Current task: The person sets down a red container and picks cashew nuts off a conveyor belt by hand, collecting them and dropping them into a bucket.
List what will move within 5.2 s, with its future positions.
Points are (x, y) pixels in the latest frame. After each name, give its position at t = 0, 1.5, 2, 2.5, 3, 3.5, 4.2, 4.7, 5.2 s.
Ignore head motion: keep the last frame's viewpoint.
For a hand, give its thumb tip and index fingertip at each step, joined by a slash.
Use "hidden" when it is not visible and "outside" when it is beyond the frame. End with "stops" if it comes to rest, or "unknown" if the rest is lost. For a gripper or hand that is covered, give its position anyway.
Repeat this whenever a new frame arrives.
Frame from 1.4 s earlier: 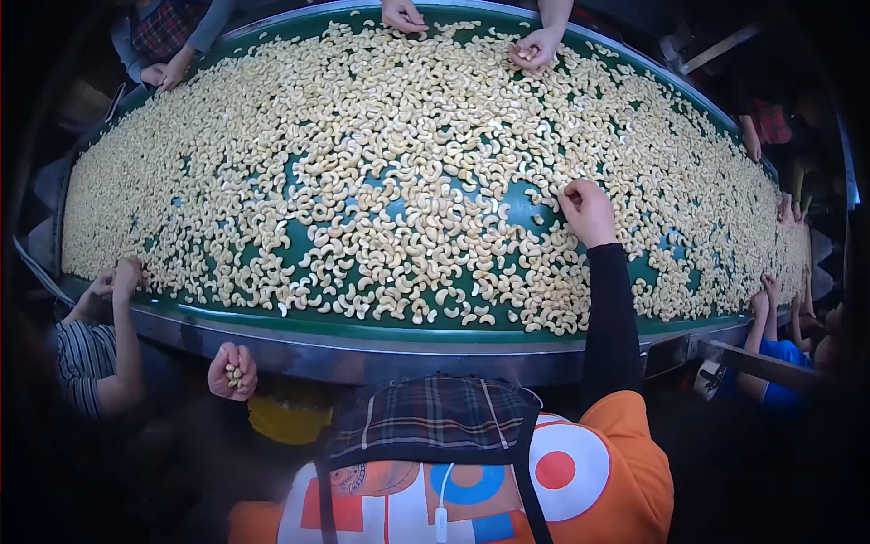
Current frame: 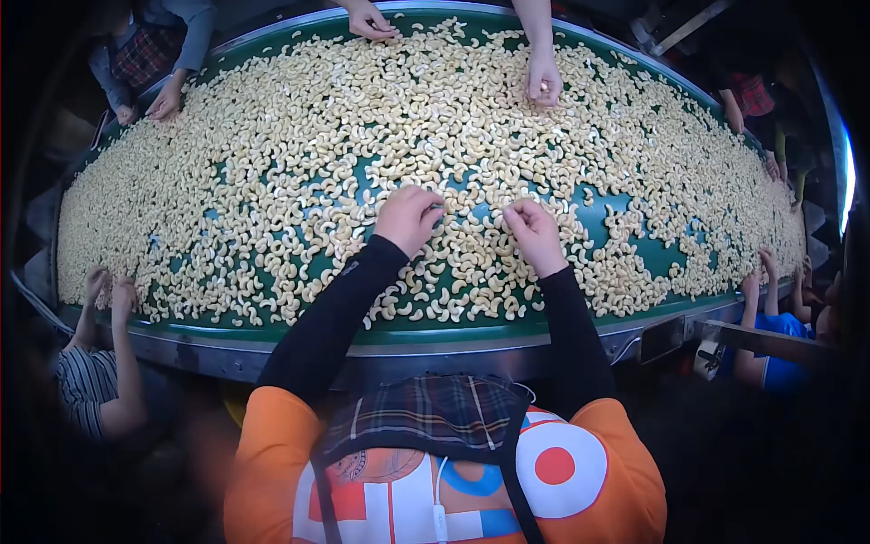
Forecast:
handful of cashew nuts: hidden hidden hidden hidden hidden (191, 304) hidden hidden (132, 277)
left hand: (439, 212)/(435, 208) (313, 230)/(311, 231) (315, 288)/(311, 279) (218, 271)/(218, 271) (217, 280)/(223, 283) (192, 281)/(200, 289) (175, 261)/(178, 262) (154, 216)/(155, 216) (132, 256)/(135, 261)
right hand: (511, 209)/(507, 216) (342, 260)/(344, 245) (312, 257)/(315, 253) (260, 267)/(261, 263) (236, 274)/(238, 265) (230, 282)/(229, 272) (174, 270)/(174, 259) (160, 269)/(158, 260) (154, 237)/(156, 231)

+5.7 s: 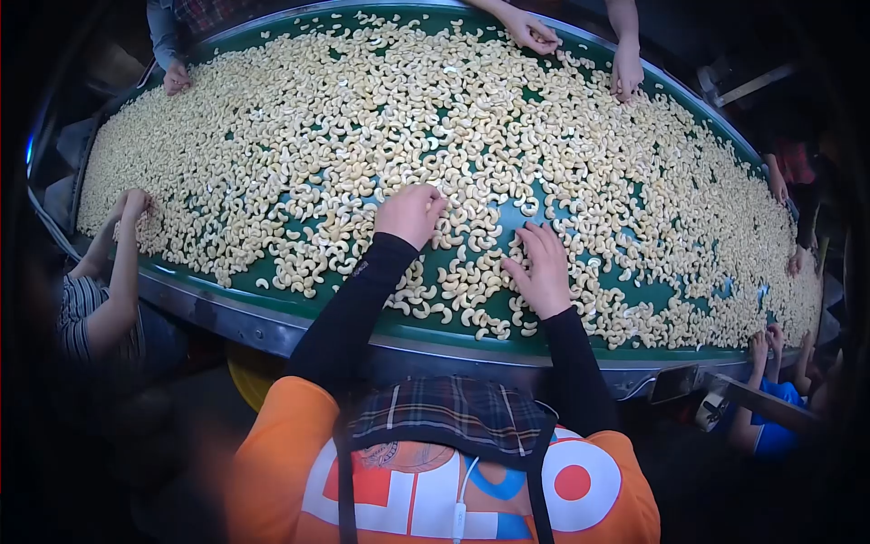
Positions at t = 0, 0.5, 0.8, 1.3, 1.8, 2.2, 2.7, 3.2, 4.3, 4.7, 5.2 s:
handful of cashew nuts: (442, 249) (390, 229) (383, 253) (367, 240) (309, 247) (272, 230) (240, 187) hidden (187, 228) (172, 200) (162, 226)
left hand: (444, 204)/(432, 200) (402, 201)/(404, 210) (397, 222)/(398, 233) (370, 206)/(376, 224) (320, 214)/(324, 230) (275, 201)/(285, 209) (250, 178)/(253, 185) (242, 153)/(239, 154) (191, 206)/(192, 214) (177, 193)/(179, 191) (168, 230)/(169, 230)
right hand: (511, 254)/(522, 233) (434, 230)/(440, 223) (452, 191)/(453, 187) (406, 185)/(413, 178) (423, 169)/(425, 161) (357, 205)/(360, 176) (282, 207)/(282, 189) (265, 206)/(265, 199) (216, 238)/(216, 220) (207, 246)/(208, 244) (237, 206)/(239, 202)

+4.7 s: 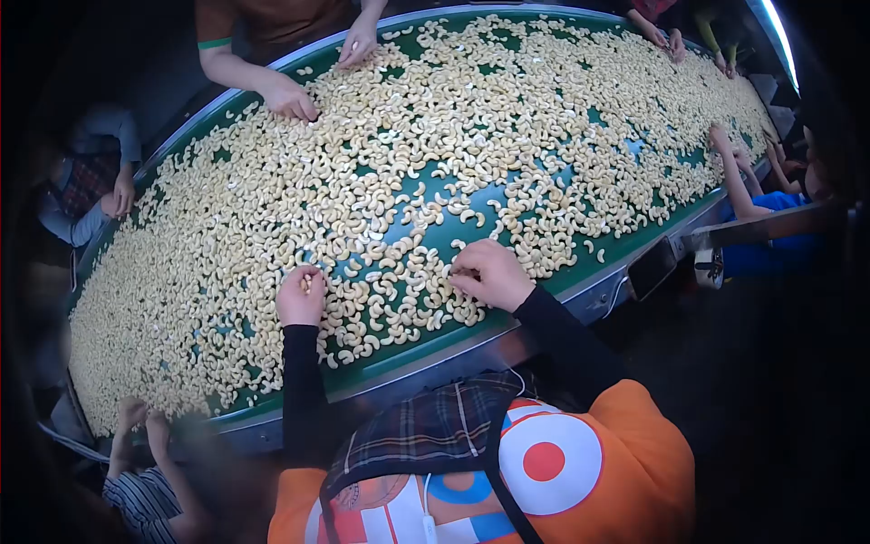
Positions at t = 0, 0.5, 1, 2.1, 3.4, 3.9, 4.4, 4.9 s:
handful of cashew nuts: (306, 284) (320, 321) (289, 340) (237, 373) (189, 475) hidden hidden hidden
left hand: (313, 271)/(310, 269) (340, 318)/(338, 318) (304, 335)/(303, 337) (252, 370)/(250, 372) (181, 466)/(190, 465) (160, 418)/(161, 412) (144, 355)/(144, 357) (150, 344)/(148, 343)
right hand: (457, 281)/(458, 277) (445, 229)/(447, 224) (388, 266)/(390, 262) (320, 327)/(329, 320) (216, 374)/(212, 364) (180, 388)/(170, 383) (175, 393)/(167, 387) (160, 384)/(151, 375)

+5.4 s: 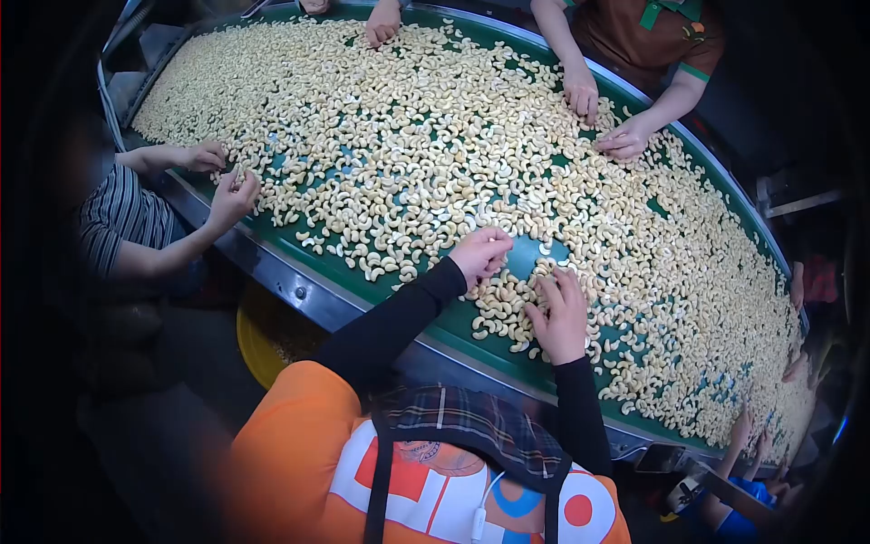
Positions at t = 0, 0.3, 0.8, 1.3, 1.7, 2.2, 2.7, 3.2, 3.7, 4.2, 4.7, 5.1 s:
handful of cashew nuts: hidden hidden (454, 215) hidden hidden hidden hidden hidden hidden hidden (251, 156) (236, 152)
left hand: (510, 238)/(508, 244) (449, 180)/(441, 179) (480, 202)/(476, 210) (497, 231)/(493, 226) (439, 217)/(438, 228) (300, 170)/(300, 172) (298, 197)/(304, 202) (313, 175)/(328, 161) (285, 136)/(291, 141) (285, 162)/(290, 157) (257, 158)/(261, 160) (243, 150)/(246, 154)
right hand: (537, 305)/(548, 283) (511, 300)/(519, 277) (529, 205)/(535, 202) (531, 238)/(538, 231) (516, 238)/(522, 243) (359, 207)/(358, 178) (342, 195)/(351, 204) (335, 188)/(343, 154) (320, 200)/(324, 187) (302, 115)/(306, 112) (310, 85)/(314, 83) (322, 104)/(326, 98)

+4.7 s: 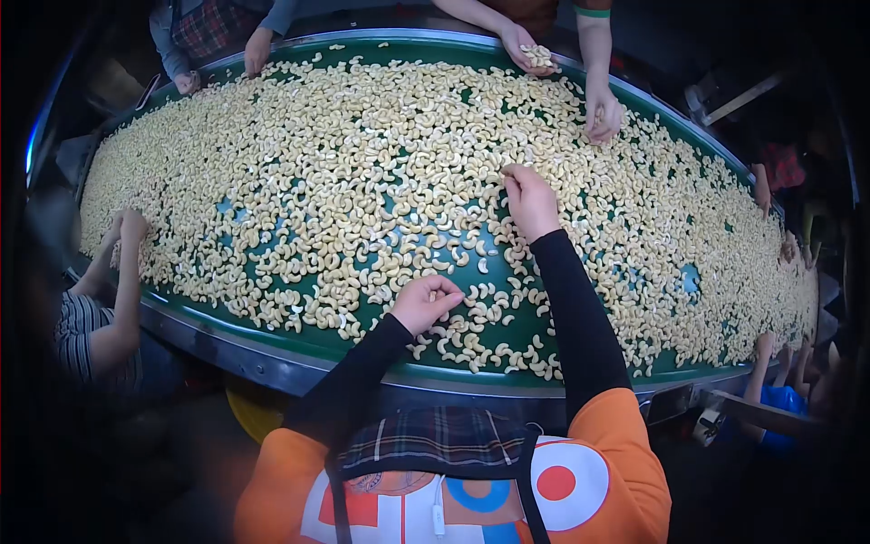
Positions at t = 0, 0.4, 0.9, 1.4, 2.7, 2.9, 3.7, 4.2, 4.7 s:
handful of cashew nuts: (436, 295) (399, 293) (360, 292) (329, 304) (241, 289) (230, 289) (198, 294) (182, 287) (163, 276)
left hand: (460, 299)/(458, 298) (423, 292)/(424, 295) (380, 288)/(383, 294) (343, 279)/(350, 288) (249, 262)/(251, 275) (237, 260)/(240, 272) (206, 270)/(206, 282) (189, 265)/(189, 276) (169, 257)/(171, 266)
right hand: (505, 182)/(507, 178) (495, 198)/(498, 191) (472, 198)/(470, 191) (464, 209)/(463, 200) (345, 178)/(352, 181) (309, 188)/(307, 198) (237, 192)/(245, 188) (233, 175)/(240, 175) (197, 214)/(200, 217)

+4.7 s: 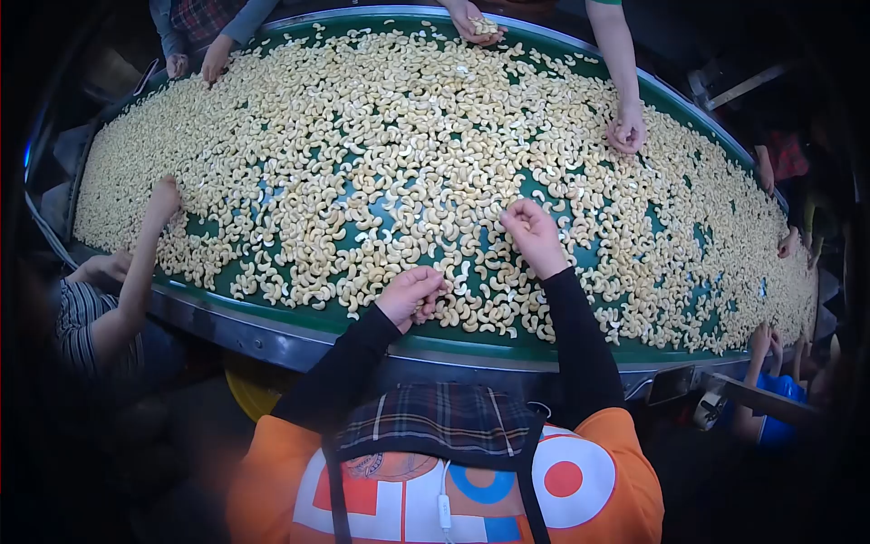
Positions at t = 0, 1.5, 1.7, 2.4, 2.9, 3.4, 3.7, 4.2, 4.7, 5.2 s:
handful of cashew nuts: (423, 303) (304, 275) (296, 275) (270, 266) (153, 283) hidden hidden hidden hidden hidden
left hand: (438, 274)/(443, 287) (322, 270)/(322, 281) (312, 268)/(313, 280) (276, 227)/(288, 239) (155, 263)/(157, 274) (139, 297)/(144, 290) (193, 219)/(194, 215) (185, 232)/(188, 238) (177, 220)/(183, 219) (172, 232)/(176, 228)
right hand: (506, 216)/(506, 222) (417, 206)/(419, 217) (378, 187)/(378, 198) (263, 232)/(270, 227) (292, 259)/(297, 237) (243, 252)/(244, 232) (236, 256)/(237, 236) (210, 232)/(211, 228) (181, 236)/(182, 231) (183, 187)/(183, 183)

